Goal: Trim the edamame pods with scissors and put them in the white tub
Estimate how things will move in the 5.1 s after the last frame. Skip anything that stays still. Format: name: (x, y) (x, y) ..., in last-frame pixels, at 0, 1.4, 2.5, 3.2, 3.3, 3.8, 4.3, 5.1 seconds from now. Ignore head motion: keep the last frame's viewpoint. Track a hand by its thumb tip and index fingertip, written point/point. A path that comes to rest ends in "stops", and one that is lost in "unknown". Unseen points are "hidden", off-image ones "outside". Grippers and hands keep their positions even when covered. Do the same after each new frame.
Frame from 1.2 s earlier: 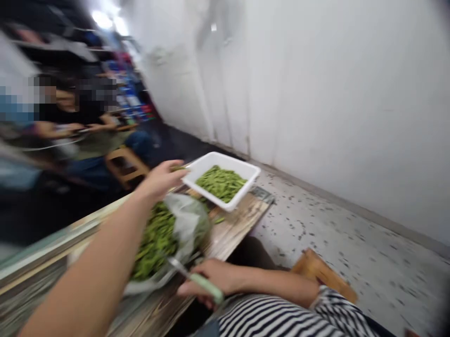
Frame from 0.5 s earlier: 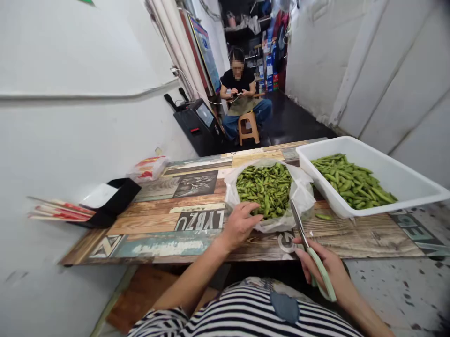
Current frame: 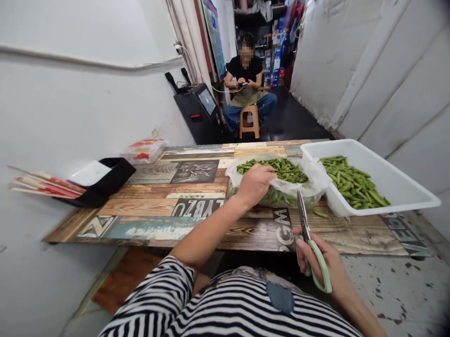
scissors with pale green handles: (309, 242) (294, 228) (284, 224) (295, 229) (295, 229) (292, 229) (289, 227) (294, 231)
handful of green edamame pods: hidden (267, 187) (267, 198) (271, 192) (269, 190) (272, 190) (269, 198) (274, 199)
left hand: (273, 185)/(278, 187) (271, 190)/(269, 192) (272, 191)/(264, 192) (276, 193)/(275, 196) (273, 187)/(273, 190) (275, 190)/(277, 187) (275, 198)/(272, 196) (278, 198)/(274, 201)
right hand: (298, 242)/(292, 234) (287, 223)/(278, 226) (276, 221)/(278, 234) (288, 227)/(284, 232) (288, 227)/(285, 234) (284, 228)/(285, 244) (279, 227)/(283, 238) (286, 232)/(281, 236)

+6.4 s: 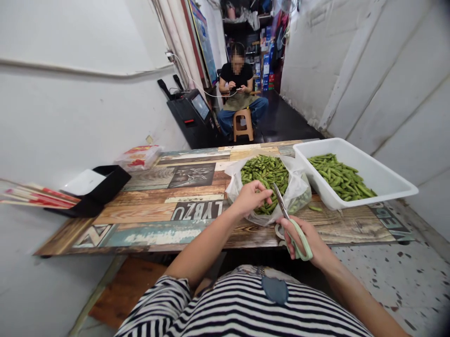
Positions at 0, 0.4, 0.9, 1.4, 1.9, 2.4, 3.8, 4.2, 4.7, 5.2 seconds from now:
scissors with pale green handles: (288, 219) (301, 231) (292, 226) (290, 225) (297, 220) (299, 226) (298, 223) (302, 225) (296, 226) (294, 224)
handful of green edamame pods: (268, 197) (273, 199) (271, 197) (270, 197) (266, 195) (273, 206) (263, 187) (274, 199) (271, 202) (268, 197)
left hand: (273, 191)/(265, 191) (276, 199)/(274, 199) (275, 197)/(275, 200) (274, 191)/(271, 192) (270, 188)/(265, 189) (276, 205)/(276, 205) (268, 179)/(265, 185) (279, 204)/(276, 201) (279, 195)/(271, 197) (274, 182)/(269, 193)
right hand: (279, 219)/(281, 230) (297, 225)/(290, 233) (284, 230)/(283, 235) (287, 222)/(286, 238) (290, 218)/(287, 226) (293, 227)/(287, 231) (291, 222)/(288, 229) (295, 225)/(292, 234) (290, 227)/(285, 229) (286, 225)/(281, 226)

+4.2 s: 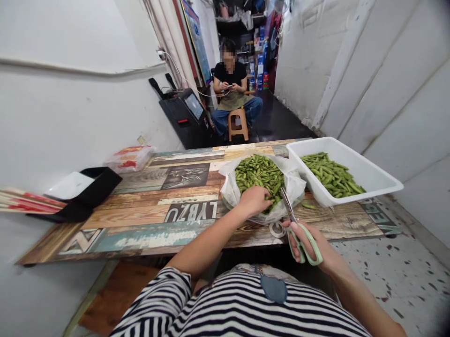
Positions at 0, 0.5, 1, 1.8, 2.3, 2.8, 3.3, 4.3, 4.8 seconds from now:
scissors with pale green handles: (295, 223) (290, 223) (288, 222) (286, 221) (289, 220) (284, 219) (298, 223) (286, 219) (287, 219)
handful of green edamame pods: (269, 198) (265, 200) (261, 196) (262, 194) (261, 198) (266, 198) (275, 188) (264, 190) (262, 190)
left hand: (273, 202)/(271, 200) (272, 194)/(265, 196) (267, 181)/(263, 192) (272, 193)/(264, 198) (268, 189)/(263, 194) (269, 192)/(263, 195) (280, 190)/(275, 192) (275, 191)/(269, 195) (272, 189)/(268, 190)
right hand: (288, 223)/(285, 231) (284, 224)/(279, 227) (280, 223)/(275, 224) (278, 225)/(275, 226) (282, 221)/(282, 232) (278, 215)/(275, 227) (290, 219)/(285, 224) (276, 221)/(281, 233) (282, 216)/(283, 231)

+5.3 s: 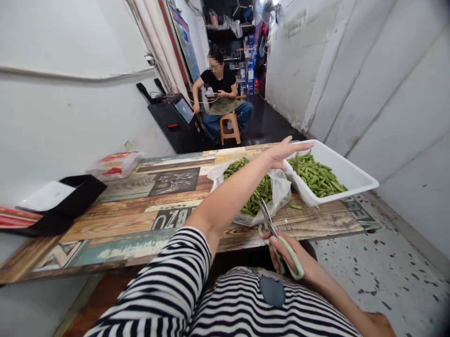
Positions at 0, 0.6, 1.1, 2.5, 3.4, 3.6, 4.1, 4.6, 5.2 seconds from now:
scissors with pale green handles: (275, 236) (281, 232) (279, 228) (273, 225) (275, 219) (278, 218) (276, 222) (273, 225) (268, 227)
left hand: (308, 143)/(299, 138) (259, 197)/(260, 195) (262, 200)/(261, 204) (258, 205)/(247, 207) (263, 204)/(255, 208) (262, 199)/(253, 202) (264, 198)/(256, 201) (261, 206)/(255, 209) (257, 205)/(252, 207)
right hand: (270, 236)/(266, 243) (276, 231)/(270, 234) (271, 229)/(266, 231) (270, 229)/(267, 232) (277, 225)/(271, 225) (278, 223)/(271, 222) (273, 229)/(267, 219) (265, 233)/(260, 221) (261, 232)/(259, 221)

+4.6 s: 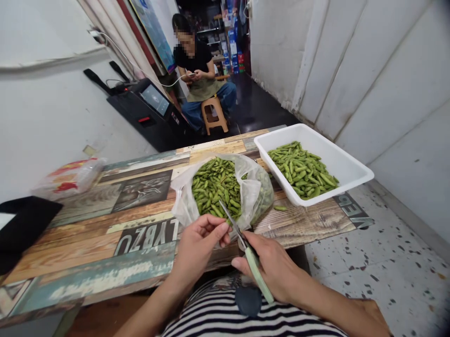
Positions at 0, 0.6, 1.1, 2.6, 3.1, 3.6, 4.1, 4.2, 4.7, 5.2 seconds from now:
scissors with pale green handles: (246, 246) (239, 250) (242, 253) (264, 232) (261, 235) (254, 235) (249, 239) (248, 241) (247, 237) (244, 239)
handful of green edamame pods: (225, 227) (216, 232) (218, 230) (218, 204) (215, 201) (213, 204) (213, 212) (212, 214) (216, 208) (213, 214)
left hand: (229, 225)/(225, 226) (221, 227)/(219, 227) (222, 225)/(220, 226) (228, 203)/(225, 200) (229, 195)/(223, 205) (225, 199)/(223, 198) (226, 212)/(228, 210) (225, 214)/(227, 212) (227, 207)/(223, 205) (221, 211)/(218, 209)
right hand: (234, 261)/(232, 241) (228, 261)/(231, 240) (227, 265)/(229, 239) (260, 237)/(255, 242) (256, 242)/(250, 243) (244, 241)/(241, 241) (236, 248)/(239, 242) (236, 250)/(240, 246) (237, 239)/(240, 248) (232, 241)/(241, 253)

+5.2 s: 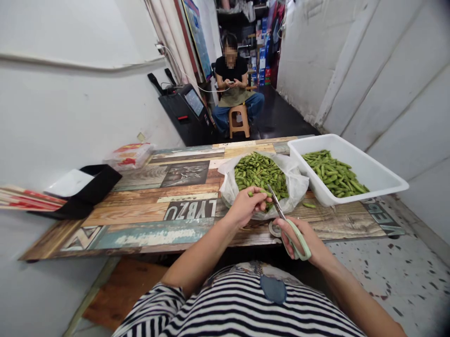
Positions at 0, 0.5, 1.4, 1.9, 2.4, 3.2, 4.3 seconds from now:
handful of green edamame pods: (259, 196) (261, 193) (264, 187) (265, 194) (251, 180) (260, 194) (255, 185)
left hand: (267, 193)/(262, 193) (266, 189)/(263, 188) (274, 188)/(268, 191) (274, 193)/(267, 193) (256, 181)/(256, 178) (264, 196)/(264, 197) (268, 184)/(261, 187)
right hand: (276, 218)/(280, 232) (281, 218)/(280, 232) (281, 216)/(281, 228) (276, 217)/(280, 232) (288, 216)/(280, 221) (282, 220)/(283, 233) (287, 215)/(278, 221)

